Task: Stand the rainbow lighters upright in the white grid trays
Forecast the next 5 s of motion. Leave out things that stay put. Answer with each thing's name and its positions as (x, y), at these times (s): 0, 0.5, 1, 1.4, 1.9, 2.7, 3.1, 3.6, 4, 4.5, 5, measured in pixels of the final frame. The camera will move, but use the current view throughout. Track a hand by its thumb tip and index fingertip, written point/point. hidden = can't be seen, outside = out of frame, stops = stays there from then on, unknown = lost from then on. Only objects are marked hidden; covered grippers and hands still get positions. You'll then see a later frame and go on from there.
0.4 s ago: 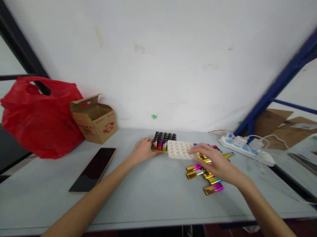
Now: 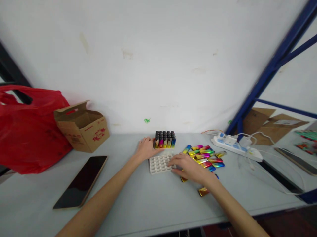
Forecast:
white grid tray: (161, 163) (163, 161) (169, 162) (166, 160) stops
blue and gold lighter: (187, 149) (185, 150) (179, 136) (174, 142) (176, 144) (165, 148) (160, 151) (157, 150) stops
magenta and gold lighter: (197, 147) (197, 147) (197, 147) (197, 147) (197, 147) (197, 147) (197, 147) (196, 148) (196, 148) (183, 141) (177, 150)
left hand: (164, 149)/(155, 143) (159, 170)/(152, 158) (162, 176)/(160, 159) (161, 175)/(159, 160) (160, 175)/(160, 159) (159, 176)/(156, 161) (160, 177)/(156, 163) (159, 172)/(156, 160) (160, 171)/(155, 159) (160, 171)/(155, 160) (160, 172)/(154, 162)
right hand: (172, 170)/(167, 168) (186, 151)/(182, 151) (178, 137)/(178, 131) (173, 137)/(172, 143) (174, 138)/(176, 153) (163, 149)/(163, 154) (159, 156)/(158, 153) (185, 145)/(182, 143) (197, 148)/(194, 147) (181, 140)/(182, 141) (169, 146)/(176, 156)

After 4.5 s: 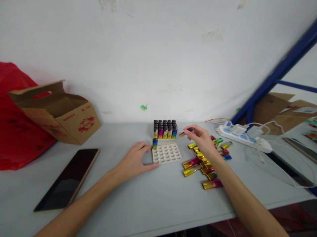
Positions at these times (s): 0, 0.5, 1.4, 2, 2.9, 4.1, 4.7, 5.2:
magenta and gold lighter: (187, 132) (179, 143) (163, 148) (157, 152) (153, 146) stops
green and gold lighter: (193, 145) (193, 145) (193, 145) (193, 145) (195, 144) (182, 138) (177, 142) (163, 151)
right hand: (184, 130)/(184, 132) (170, 138)/(177, 148) (164, 146)/(167, 152) (158, 152)/(159, 151) (197, 144)/(192, 141) (175, 134)/(182, 145) (170, 139)/(173, 146) (161, 149)/(164, 155)

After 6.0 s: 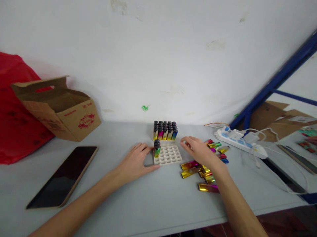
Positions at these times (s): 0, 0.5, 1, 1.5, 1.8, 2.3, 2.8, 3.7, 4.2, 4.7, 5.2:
magenta and gold lighter: (199, 152) (200, 152) (189, 140) (179, 143) (178, 146) (175, 146) (162, 156) (156, 155) stops
red and gold lighter: hidden hidden hidden (200, 152) (200, 152) (200, 152) (200, 152) (199, 149) (198, 149) (187, 139) (177, 144)
left hand: (159, 166)/(153, 155) (159, 165)/(152, 155) (159, 166)/(153, 155) (159, 166)/(154, 154) (159, 165)/(153, 154) (159, 165)/(153, 154) (159, 165)/(153, 155) (158, 164)/(152, 154) (152, 164)/(149, 155) (157, 166)/(151, 153) (160, 163)/(153, 151)
right hand: (181, 143)/(180, 144) (208, 155)/(206, 154) (184, 139)/(184, 138) (177, 135)/(174, 141) (176, 133)/(177, 150) (173, 134)/(170, 147) (159, 151)/(165, 158) (182, 138)/(182, 141) (198, 152)/(197, 152) (182, 137)/(183, 137) (173, 138)/(175, 148)

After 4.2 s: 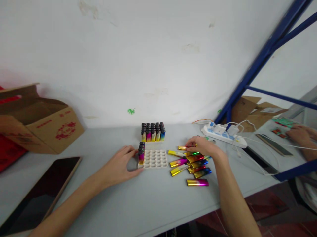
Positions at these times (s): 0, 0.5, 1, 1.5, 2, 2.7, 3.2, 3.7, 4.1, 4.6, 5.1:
red and gold lighter: (187, 147) (173, 139) (159, 145) (159, 150) (146, 155) (141, 161) (137, 162) stops
green and gold lighter: hidden hidden (191, 154) (191, 154) (191, 154) (191, 154) (191, 154) (194, 154) (186, 141) (158, 140) (160, 148)
left hand: (142, 168)/(139, 159) (147, 169)/(141, 157) (151, 165)/(142, 155) (147, 167)/(144, 155) (148, 167)/(144, 155) (147, 167)/(143, 156) (150, 165)/(142, 154) (146, 168)/(140, 159) stops
right hand: (187, 150)/(186, 150) (170, 137)/(171, 137) (158, 139)/(163, 149) (156, 149)/(163, 157) (149, 153)/(155, 158) (144, 165)/(152, 163) (193, 137)/(192, 137) (193, 155)/(188, 153) (185, 140)/(183, 139) (152, 135)/(157, 146) (151, 146)/(161, 154)

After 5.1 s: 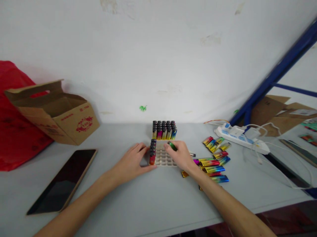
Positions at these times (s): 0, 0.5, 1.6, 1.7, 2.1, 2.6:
green and gold lighter: (172, 146) (165, 143) (159, 148) stops
silver and gold lighter: (192, 155) (192, 155) (184, 150) (185, 150) (181, 134) (175, 142)
right hand: (163, 143)/(172, 153) (163, 140)/(166, 149) (187, 155)/(186, 151) (191, 154)/(190, 151) (181, 133)/(182, 132) (174, 133)/(169, 136)

